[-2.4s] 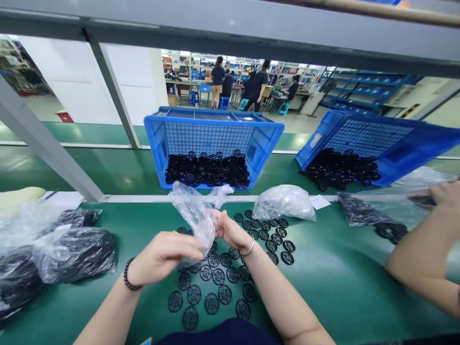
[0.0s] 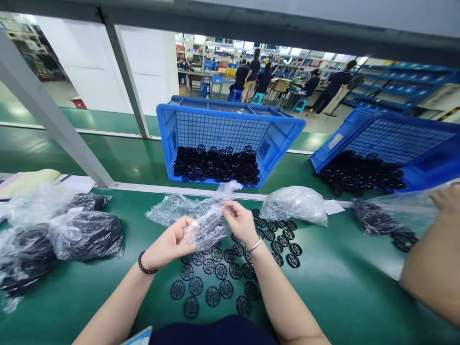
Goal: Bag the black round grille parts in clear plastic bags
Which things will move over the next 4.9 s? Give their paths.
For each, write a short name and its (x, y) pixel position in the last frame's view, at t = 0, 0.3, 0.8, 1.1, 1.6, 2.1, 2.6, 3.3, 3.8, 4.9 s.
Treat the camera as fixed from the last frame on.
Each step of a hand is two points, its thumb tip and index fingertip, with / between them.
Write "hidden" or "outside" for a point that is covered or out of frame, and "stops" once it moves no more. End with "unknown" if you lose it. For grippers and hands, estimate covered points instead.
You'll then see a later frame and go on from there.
clear plastic bag: (201, 218) (213, 215) (195, 207) (154, 202) (165, 206) (170, 211) (161, 210) (159, 211) (161, 209) (158, 213)
small stack of black round grilles: hidden hidden hidden (216, 227) (224, 229) (214, 216) (153, 219) (151, 218) (153, 219) (151, 223)
left hand: (195, 243)/(196, 232) (195, 240)/(203, 234) (168, 224)/(179, 205) (143, 226)/(139, 194) (155, 228)/(151, 196) (164, 230)/(158, 201) (155, 230)/(145, 200) (155, 231)/(143, 201) (160, 227)/(143, 199) (157, 226)/(139, 199)
right hand: (221, 211)/(218, 204) (232, 216)/(227, 213) (210, 199)/(203, 193) (223, 218)/(216, 219) (223, 232)/(220, 228) (211, 220)/(208, 212) (211, 220)/(198, 218) (189, 228)/(182, 224) (190, 219)/(183, 221) (180, 230)/(174, 226)

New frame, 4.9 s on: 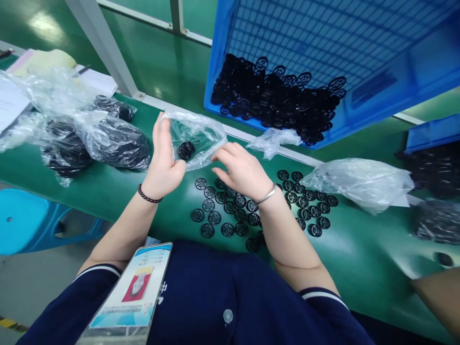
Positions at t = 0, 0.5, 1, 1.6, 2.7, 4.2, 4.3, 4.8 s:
clear plastic bag: (195, 140) (195, 139) (195, 140) (194, 141) (203, 150) stops
right hand: (215, 167)/(209, 162) (201, 184)/(195, 181) (203, 159)/(197, 143) (249, 186)/(241, 181) (229, 190)/(225, 180) (221, 201)/(217, 192) (222, 204)/(217, 195) (211, 200)/(204, 197)

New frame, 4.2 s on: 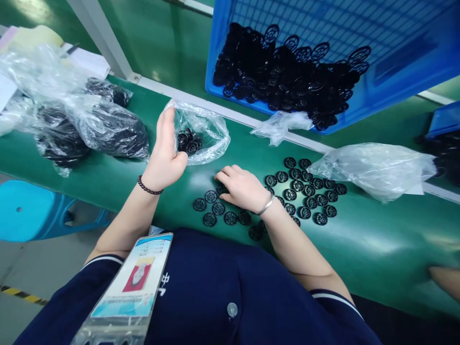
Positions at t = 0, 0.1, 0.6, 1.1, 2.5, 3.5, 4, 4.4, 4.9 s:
clear plastic bag: (199, 133) (199, 134) (199, 136) (201, 136) (198, 138) (191, 145) (191, 146) (195, 147) (199, 146)
black round grille: (199, 204) (199, 204) (199, 204) (199, 204) (199, 204) (199, 204) (192, 206) (186, 208) hidden
left hand: (191, 147)/(177, 106) (193, 148)/(180, 105) (192, 151)/(179, 106) (193, 152)/(182, 106) (191, 155)/(180, 106) (185, 150)/(175, 104) (187, 148)/(176, 104) (182, 147)/(189, 112) (186, 152)/(190, 116)
right hand: (223, 191)/(219, 181) (224, 193)/(219, 184) (212, 189)/(205, 186) (235, 199)/(230, 189) (249, 201)/(240, 197) (186, 204)/(177, 201) (171, 201)/(173, 205) (184, 205)/(175, 206) (203, 211)/(202, 199)

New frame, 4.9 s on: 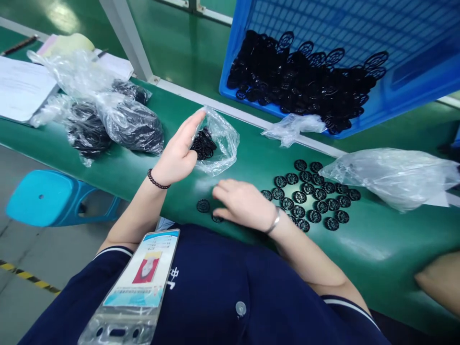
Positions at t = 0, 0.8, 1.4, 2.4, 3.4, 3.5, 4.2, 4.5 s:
clear plastic bag: (215, 141) (217, 138) (225, 148) (235, 144) (249, 154) stops
black round grille: (203, 206) (214, 163) hidden hidden hidden hidden hidden hidden
small stack of black round grilles: hidden hidden hidden hidden hidden (305, 164) (296, 161) (266, 157)
left hand: (202, 146)/(208, 112) (201, 149)/(211, 114) (216, 154)/(223, 115) (218, 157)/(221, 112) (232, 166)/(243, 119) (228, 163)/(238, 117) (219, 167)/(237, 117) (227, 167)/(245, 119)
right hand: (214, 204)/(213, 194) (215, 173)/(208, 156) (266, 198)/(268, 187) (291, 163)/(283, 160) (288, 145)/(282, 139) (318, 142)/(313, 139) (296, 162)/(295, 153) (266, 163)/(264, 146)

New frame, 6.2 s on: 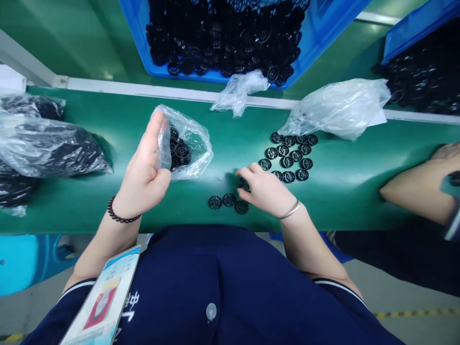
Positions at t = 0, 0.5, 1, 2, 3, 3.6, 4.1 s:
clear plastic bag: (185, 145) (181, 146) (177, 146) (182, 156) stops
black round grille: (215, 202) (215, 202) (213, 201) (228, 192) hidden hidden hidden
small stack of black round grilles: (244, 184) (190, 171) hidden hidden hidden hidden hidden
small stack of black round grilles: hidden hidden hidden (257, 176) (252, 188) (212, 178) hidden
left hand: (177, 163)/(169, 109) (177, 167)/(161, 111) (169, 161)/(156, 106) (176, 175)/(159, 119) (174, 173)/(159, 119) (179, 177)/(165, 124) (177, 172)/(164, 120)
right hand: (241, 188)/(239, 178) (201, 179)/(192, 171) (220, 210)/(216, 209) (224, 191)/(219, 190) (254, 190)/(249, 179) (213, 183)/(206, 170) (260, 160)/(271, 157)

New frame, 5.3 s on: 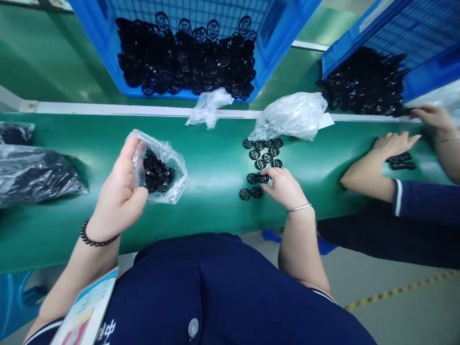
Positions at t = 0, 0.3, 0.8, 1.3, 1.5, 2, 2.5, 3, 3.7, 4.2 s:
clear plastic bag: (160, 169) (161, 169) (157, 170) (158, 164) (159, 165) (148, 168) (156, 166) (152, 166) stops
small stack of black round grilles: (257, 193) (257, 193) (257, 193) (257, 190) (247, 194) hidden hidden hidden hidden hidden
bunch of black round grilles: (264, 152) (264, 152) (264, 152) (264, 152) (264, 152) (264, 152) (257, 149) (209, 161) (213, 170) (213, 170)
small stack of black round grilles: hidden hidden hidden hidden hidden hidden hidden (207, 138) (207, 140) (149, 159)
left hand: (151, 182)/(139, 135) (151, 182)/(136, 136) (152, 183)/(131, 136) (151, 172)/(137, 128) (147, 173)/(131, 130) (142, 184)/(120, 131) (144, 182)/(130, 127) (137, 183)/(120, 127) (138, 179)/(117, 129) (143, 177)/(123, 125)
right hand: (265, 180)/(261, 175) (257, 179)/(255, 172) (192, 178)/(183, 160) (255, 193)/(250, 184) (246, 195)/(239, 187) (205, 170)/(199, 148) (254, 156)/(259, 138) (204, 177)/(204, 153) (208, 141)/(205, 131) (161, 160)/(157, 143)

